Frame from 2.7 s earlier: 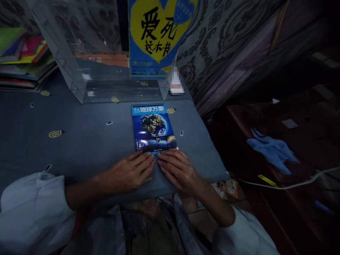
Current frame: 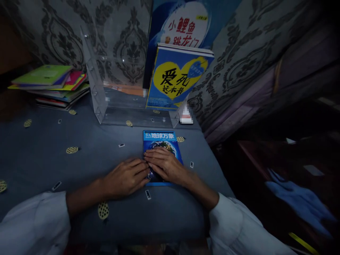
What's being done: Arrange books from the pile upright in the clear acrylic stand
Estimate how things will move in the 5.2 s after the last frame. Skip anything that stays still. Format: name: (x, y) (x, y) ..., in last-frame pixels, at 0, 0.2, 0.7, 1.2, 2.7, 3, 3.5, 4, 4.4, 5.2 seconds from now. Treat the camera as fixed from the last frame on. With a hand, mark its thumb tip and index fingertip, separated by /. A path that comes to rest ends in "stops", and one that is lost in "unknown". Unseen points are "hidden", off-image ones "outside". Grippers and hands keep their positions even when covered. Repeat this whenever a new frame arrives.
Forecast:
small blue book with Earth cover: (163, 157) (163, 157) (163, 157) (163, 157) (163, 157) (163, 157) (164, 160) (167, 132) (163, 155) (157, 157)
left hand: (149, 179)/(149, 172) (149, 174)/(150, 167) (150, 170)/(151, 162) (150, 161)/(152, 156) (149, 157)/(151, 151) (148, 152)/(148, 143) (149, 142)/(146, 137) (150, 133)/(155, 124) (139, 162)/(157, 166) (135, 149)/(144, 143)
right hand: (149, 163)/(142, 160) (150, 159)/(142, 156) (148, 152)/(142, 147) (148, 147)/(142, 141) (164, 143)/(163, 133) (169, 147)/(168, 137) (167, 147)/(166, 137) (179, 141)/(173, 136) (169, 148)/(164, 144) (172, 151)/(159, 146)

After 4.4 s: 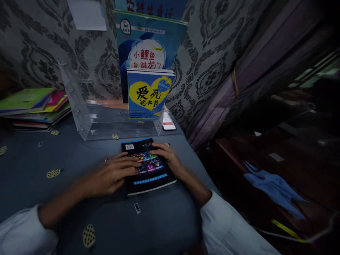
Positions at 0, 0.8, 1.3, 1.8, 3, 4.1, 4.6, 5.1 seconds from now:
left hand: (124, 175)/(141, 176) (121, 161)/(130, 154) (125, 155)/(128, 149) (132, 154)/(133, 147) (149, 149)/(153, 144) (149, 159)/(156, 155) (151, 164)/(158, 160) (154, 172)/(160, 170)
right hand: (154, 156)/(149, 153) (158, 158)/(145, 155) (147, 152)/(145, 144) (148, 151)/(144, 142) (157, 161)/(152, 150) (160, 168)/(153, 159) (161, 171)/(154, 162) (166, 187)/(159, 175)

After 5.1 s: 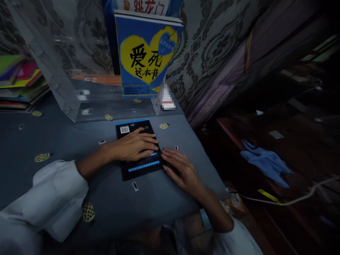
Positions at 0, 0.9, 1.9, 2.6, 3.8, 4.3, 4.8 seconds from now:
left hand: (152, 152)/(158, 150) (156, 165)/(161, 162) (153, 178)/(161, 169) (153, 177)/(158, 170) (142, 184)/(145, 177) (140, 186)/(144, 178) (134, 190)/(137, 183)
right hand: (164, 166)/(158, 155) (166, 167)/(160, 165) (168, 172)/(162, 169) (168, 176)/(162, 176) (154, 186)/(146, 175) (165, 180)/(158, 168) (151, 187)/(141, 174)

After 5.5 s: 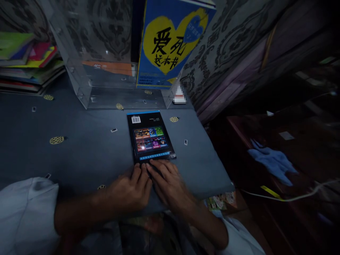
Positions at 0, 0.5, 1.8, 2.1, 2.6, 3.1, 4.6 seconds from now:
small blue book with Earth cover: (150, 136) (150, 136) (150, 136) (150, 136) (150, 136) (150, 136) (149, 152)
left hand: (146, 182)/(148, 175) (146, 182)/(146, 178) (147, 184)/(145, 178) (148, 185)/(146, 178) (148, 183)/(147, 177) (150, 161)/(155, 142) (142, 145)/(145, 130)
right hand: (152, 178)/(144, 165) (174, 170)/(168, 155) (137, 154)/(126, 145) (133, 135)/(126, 125) (155, 127)/(155, 116) (159, 148)/(158, 131) (160, 190)/(163, 160)

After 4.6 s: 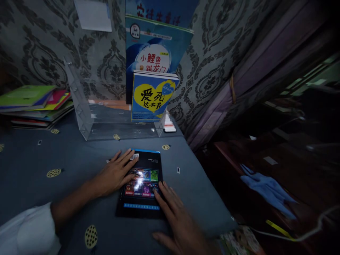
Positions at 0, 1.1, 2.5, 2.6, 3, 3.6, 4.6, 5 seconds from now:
small blue book with Earth cover: (141, 182) (148, 203) (159, 126) (160, 114) (156, 100) (153, 106) (150, 114) (149, 114)
left hand: (135, 174)/(139, 158) (143, 198)/(151, 181) (144, 136)/(142, 125) (142, 125)/(141, 112) (136, 112)/(138, 106) (136, 115)/(137, 107) (136, 118)/(134, 113) (134, 117)/(128, 118)
right hand: (154, 230)/(154, 191) (165, 240)/(156, 228) (178, 117)/(171, 125) (182, 107)/(171, 115) (180, 92)/(166, 97) (173, 95)/(165, 103) (169, 108)/(170, 113) (166, 110)/(166, 115)

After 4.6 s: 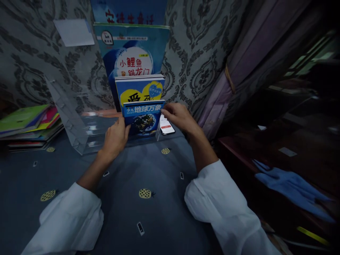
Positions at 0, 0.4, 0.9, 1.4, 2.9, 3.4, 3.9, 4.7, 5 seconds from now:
left hand: (128, 126)/(125, 121) (126, 125)/(121, 127) (125, 125)/(121, 126) (126, 125)/(122, 126) (123, 119)/(125, 121) (123, 120)/(125, 123) (125, 122)/(125, 128) (126, 125)/(126, 131) (128, 128)/(127, 131)
right hand: (160, 110)/(162, 115) (158, 113)/(159, 118) (159, 113)/(156, 113) (159, 114)/(155, 114) (160, 107)/(156, 108) (160, 106)/(157, 113) (160, 106)/(160, 111) (163, 100)/(165, 107) (169, 90)/(163, 96)

